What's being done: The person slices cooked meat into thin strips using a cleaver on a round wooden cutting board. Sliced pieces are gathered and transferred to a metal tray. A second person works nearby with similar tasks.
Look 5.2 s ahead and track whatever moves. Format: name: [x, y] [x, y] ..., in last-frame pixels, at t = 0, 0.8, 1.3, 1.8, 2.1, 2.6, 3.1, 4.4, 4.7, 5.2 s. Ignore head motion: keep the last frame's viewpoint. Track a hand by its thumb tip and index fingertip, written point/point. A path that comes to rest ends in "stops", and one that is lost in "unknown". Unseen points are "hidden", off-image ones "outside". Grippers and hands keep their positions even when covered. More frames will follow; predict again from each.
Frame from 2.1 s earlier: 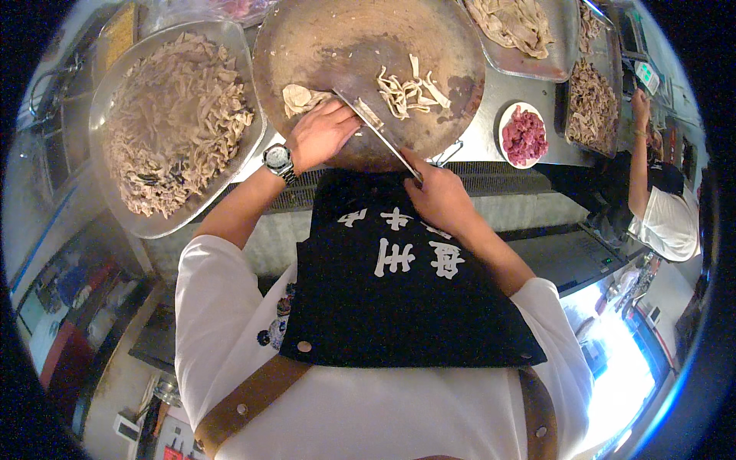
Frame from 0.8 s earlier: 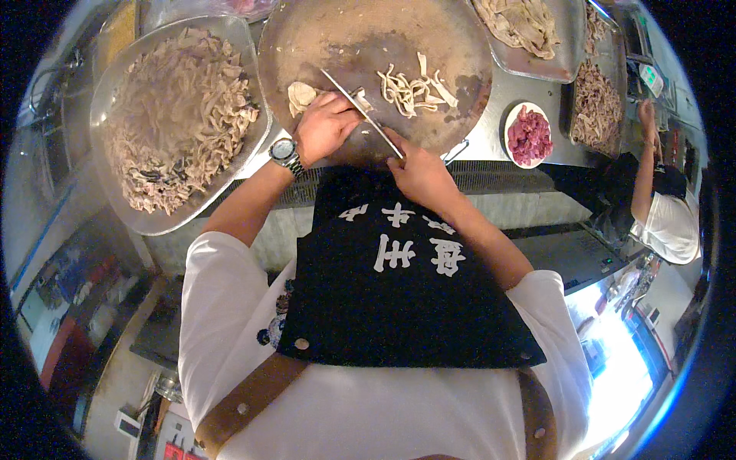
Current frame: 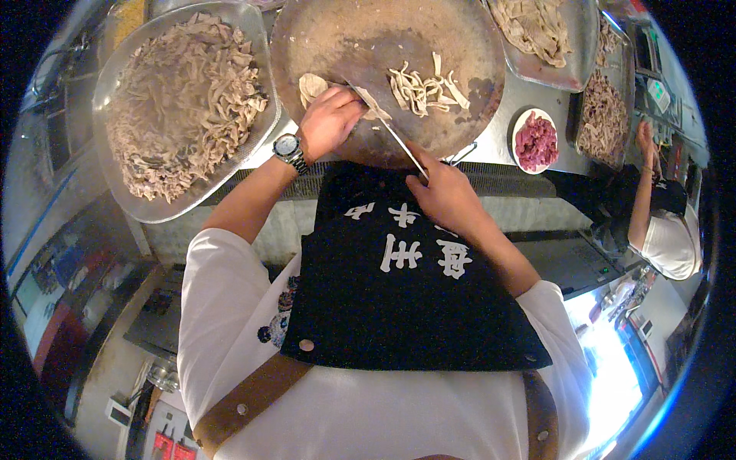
steel cleaver: [378, 115] [368, 108] [354, 94] [360, 103] [364, 108] [403, 94] [397, 103] [388, 109] [394, 100] [417, 98]
piece of pale cooked meat: [317, 91] [317, 89] [316, 87] [316, 85] [315, 84] [332, 90] [350, 88] [308, 49] [317, 54] [351, 90]
left hand: [359, 116]/[361, 110] [349, 113]/[353, 105] [351, 112]/[354, 105] [343, 107]/[344, 100] [344, 106]/[343, 99] [326, 96]/[323, 75] [338, 102]/[337, 92] [309, 56]/[304, 43] [307, 66]/[304, 63] [353, 121]/[364, 91]
right hand: [410, 178]/[409, 143] [397, 162]/[395, 131] [384, 146]/[382, 118] [392, 155]/[389, 132] [389, 158]/[387, 131] [419, 144]/[424, 134] [414, 161]/[420, 157] [407, 162]/[414, 165] [409, 159]/[414, 163] [434, 154]/[437, 150]

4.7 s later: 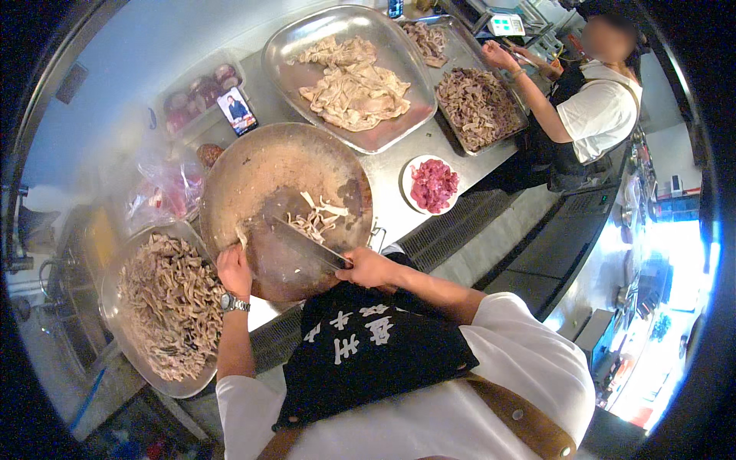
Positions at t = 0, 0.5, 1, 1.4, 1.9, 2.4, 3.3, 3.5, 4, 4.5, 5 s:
steel cleaver: [301, 242] [316, 229] [316, 232] [295, 234] [289, 257] [308, 247] [290, 249] [289, 251] [287, 254] [282, 229] [282, 249]
piece of pale cooked meat: [241, 236] [275, 250] [264, 256] [266, 257] [270, 254] [267, 255] [256, 252] stops
left hand: [240, 248]/[237, 247] [290, 270]/[283, 245] [293, 266]/[269, 253] [295, 271]/[282, 252] [299, 275]/[287, 257] [281, 259]/[277, 256] [275, 257]/[272, 253] stops
right hand: [335, 275]/[346, 275] [352, 259]/[356, 254] [358, 247]/[362, 241] [342, 250]/[330, 234] [338, 261]/[318, 248] [352, 260]/[335, 244] [329, 271]/[318, 253] [329, 272]/[316, 252] [332, 272]/[315, 253] [313, 256]/[311, 243] [322, 268]/[307, 252]

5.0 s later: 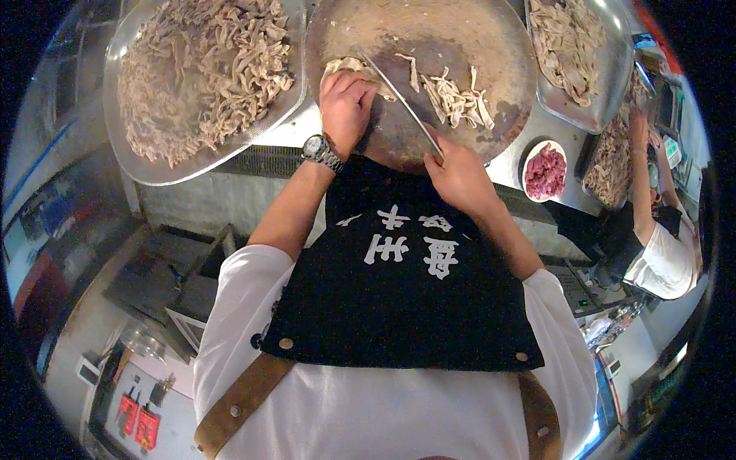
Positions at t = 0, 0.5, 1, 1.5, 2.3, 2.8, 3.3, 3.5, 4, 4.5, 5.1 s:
steel cleaver: [398, 95] [405, 81] [388, 91] [406, 85] [401, 95] [405, 93] [403, 92] [405, 98] [419, 103] [431, 98] [409, 95]
piece of pale cooked meat: [354, 69] [356, 71] [344, 68] [348, 68] [334, 68] [333, 58] [354, 80] [358, 86] [363, 74] [368, 82] [366, 94]
left hand: [372, 88]/[370, 86] [362, 83]/[360, 80] [365, 89]/[364, 86] [356, 82]/[355, 76] [341, 87]/[343, 72] [335, 67]/[334, 57] [356, 100]/[360, 95] [367, 104]/[365, 102] [368, 101]/[377, 77] [372, 98]/[367, 74] [365, 100]/[355, 87]
right hand: [425, 152]/[421, 121] [428, 141]/[429, 126] [417, 147]/[413, 122] [424, 142]/[424, 131] [415, 152]/[413, 124] [419, 153]/[413, 128] [418, 154]/[414, 132] [425, 157]/[423, 147] [438, 159]/[436, 141] [446, 158]/[447, 140] [434, 156]/[436, 151]

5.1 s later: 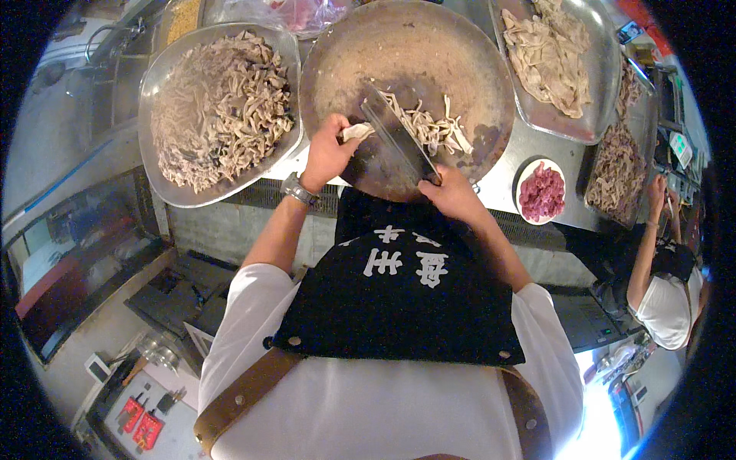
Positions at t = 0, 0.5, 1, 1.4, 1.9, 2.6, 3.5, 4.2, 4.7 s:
steel cleaver: [394, 130] [396, 130] [398, 133] [398, 133] [421, 132] [422, 130] [422, 147] [420, 143] [408, 132]
piece of pale cooked meat: [357, 132] [345, 122] [350, 131] [351, 127] [361, 115] [355, 115] [357, 117] [359, 114] [351, 105]
left hand: [356, 138]/[347, 126] [322, 124]/[323, 114] [326, 149]/[335, 135] [357, 130]/[350, 126] [381, 137]/[380, 125] [377, 132]/[374, 128] [381, 143]/[379, 131] [376, 135]/[373, 128] [370, 124]/[364, 113]
right hand: [420, 185]/[425, 181] [423, 183]/[426, 178] [423, 182]/[428, 175] [425, 183]/[429, 178] [442, 181]/[447, 177] [444, 186]/[451, 188] [447, 197]/[449, 187] [441, 199]/[446, 193] [430, 189]/[432, 172]

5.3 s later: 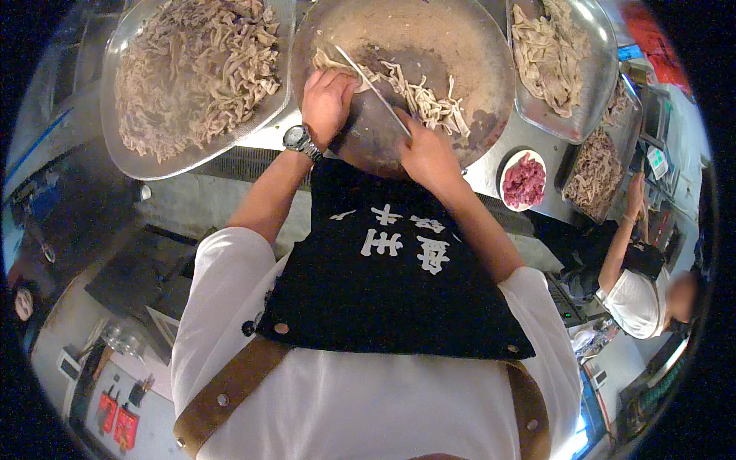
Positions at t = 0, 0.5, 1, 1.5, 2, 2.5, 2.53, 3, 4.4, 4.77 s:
steel cleaver: [368, 84] [384, 85] [354, 73] [363, 81] [368, 68] [354, 78] [354, 80] [353, 81] [371, 95] [366, 93]
piece of pale cooked meat: [339, 69] [341, 70] [333, 64] [329, 65] [333, 69] [326, 64] [326, 65] [338, 73] [347, 84] [337, 75]
left hand: [354, 85]/[352, 81] [356, 89]/[347, 77] [354, 87]/[344, 74] [348, 82]/[339, 72] [332, 80]/[332, 73] [339, 75]/[337, 74] [339, 76]/[337, 75] [340, 81]/[342, 69] [349, 92]/[348, 89] [349, 92]/[349, 88]
right hand: [405, 141]/[400, 114] [410, 143]/[413, 119] [391, 128]/[389, 104] [393, 136]/[394, 113] [385, 118]/[390, 107] [385, 129]/[380, 98] [386, 129]/[380, 97] [392, 131]/[382, 99] [402, 150]/[397, 123] [392, 145]/[384, 116]

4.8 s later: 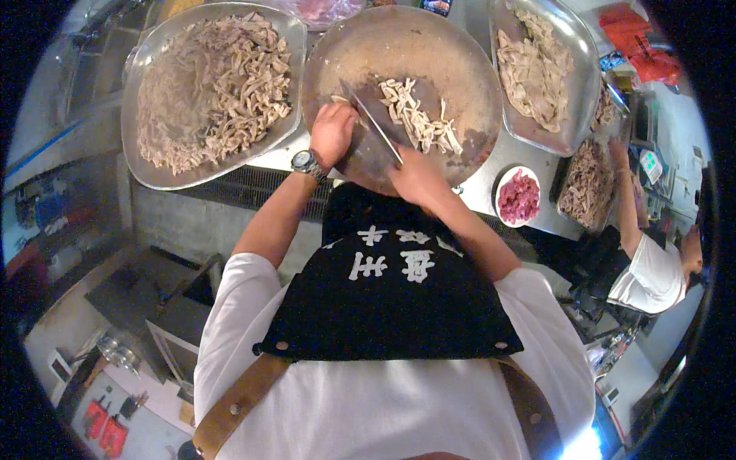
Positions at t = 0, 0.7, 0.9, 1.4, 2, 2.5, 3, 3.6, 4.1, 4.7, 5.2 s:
steel cleaver: [368, 117] [373, 127] [374, 129] [383, 111] [371, 118] [368, 113] [356, 108] [486, 139] [435, 42] [439, 103] [436, 91]
piece of pale cooked meat: [342, 102] [352, 111] [355, 114] [353, 108] [352, 116] [350, 112] [352, 115] hidden hidden hidden hidden
pile of sliced meat strips: [420, 117] [420, 117] [420, 117] [420, 117] [420, 117] [420, 117] [420, 117] [421, 120] [405, 109] [399, 113] hidden
left hand: [353, 118]/[353, 115] [352, 121]/[353, 116] [353, 122]/[353, 117] [350, 121]/[350, 118] [347, 121]/[348, 116] [344, 124]/[345, 119] [346, 127]/[352, 121] [397, 103]/[396, 80] [411, 117]/[418, 80] [397, 123]/[411, 90] [410, 108]/[415, 76]
right hand: [391, 165]/[384, 139] [388, 173]/[392, 160] [388, 178]/[394, 162] [387, 162]/[395, 158] [379, 164]/[388, 158] [377, 164]/[388, 163] [369, 157]/[372, 139] [457, 170]/[476, 156] [422, 74]/[427, 74] [423, 142]/[434, 130] [237, 127]/[238, 86]

